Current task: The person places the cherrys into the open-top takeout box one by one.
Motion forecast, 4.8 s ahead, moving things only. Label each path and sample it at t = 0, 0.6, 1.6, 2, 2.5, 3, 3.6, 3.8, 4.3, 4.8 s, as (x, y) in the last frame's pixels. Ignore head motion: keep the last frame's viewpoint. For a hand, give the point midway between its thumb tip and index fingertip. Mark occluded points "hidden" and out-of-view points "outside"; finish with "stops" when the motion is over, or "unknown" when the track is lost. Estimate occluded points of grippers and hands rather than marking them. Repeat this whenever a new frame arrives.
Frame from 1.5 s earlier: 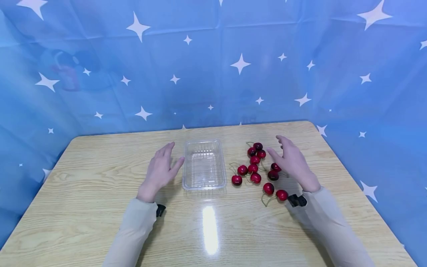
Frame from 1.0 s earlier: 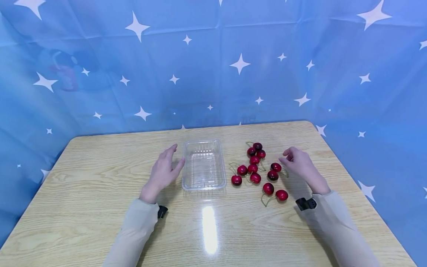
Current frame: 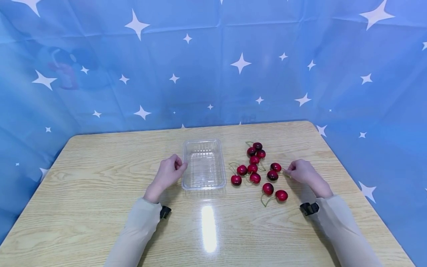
pair of red cherries: (274, 171) (273, 171) (272, 165) (266, 163) (258, 160) (250, 157) (239, 154) (234, 152) (222, 150) (207, 151)
right hand: (293, 174) (294, 172) (292, 162) (286, 160) (278, 156) (269, 153) (258, 150) (253, 148) (240, 145) (225, 145)

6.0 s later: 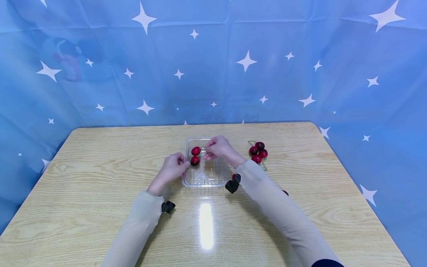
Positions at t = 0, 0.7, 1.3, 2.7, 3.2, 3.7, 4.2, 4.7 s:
right hand: (210, 149) (213, 147) (223, 142) (244, 147) (249, 155) (251, 165) (253, 173) (253, 177)

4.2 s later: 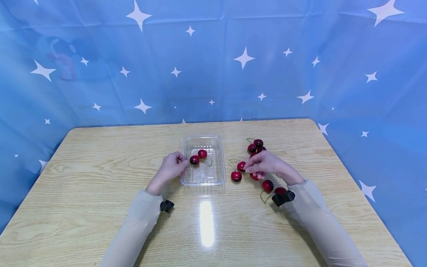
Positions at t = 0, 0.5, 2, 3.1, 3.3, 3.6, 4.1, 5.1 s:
pair of red cherries: (254, 173) (255, 173) (248, 159) (230, 154) (225, 153) (218, 153) (212, 156) (213, 156)
right hand: (251, 171) (252, 175) (261, 150) (243, 144) (237, 143) (230, 143) (222, 146) (228, 145)

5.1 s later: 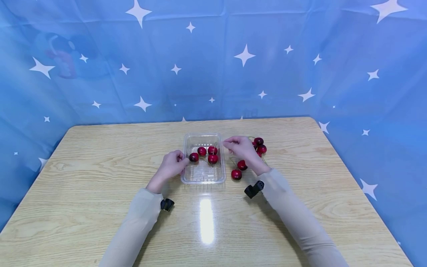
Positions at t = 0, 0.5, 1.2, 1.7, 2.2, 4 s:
right hand: (229, 143) (233, 150) (234, 156) (234, 161) (242, 161) (254, 150)

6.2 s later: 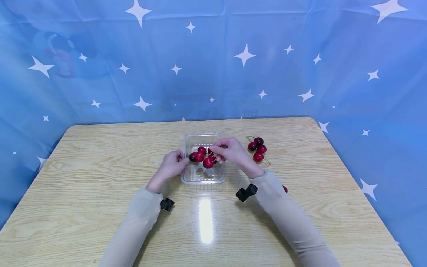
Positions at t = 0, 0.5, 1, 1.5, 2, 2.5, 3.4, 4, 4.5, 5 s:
right hand: (217, 150) (212, 159) (211, 161) (216, 156) (227, 149) (239, 146) (261, 144) (269, 147) (271, 156) (272, 161)

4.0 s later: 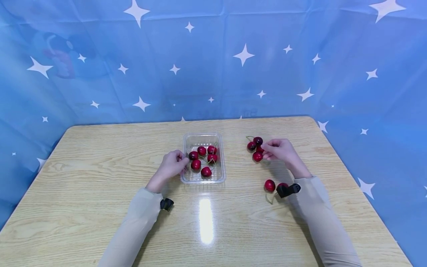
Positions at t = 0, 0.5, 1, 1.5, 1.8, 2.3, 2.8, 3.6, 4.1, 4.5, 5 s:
pair of red cherries: (259, 153) (259, 153) (259, 152) (260, 150) (260, 147) (258, 143) (252, 143) (233, 143) (221, 147) (210, 152) (202, 161)
right hand: (268, 147) (270, 156) (271, 160) (271, 156) (272, 153) (270, 150) (265, 150) (246, 151) (235, 154) (223, 159) (214, 166)

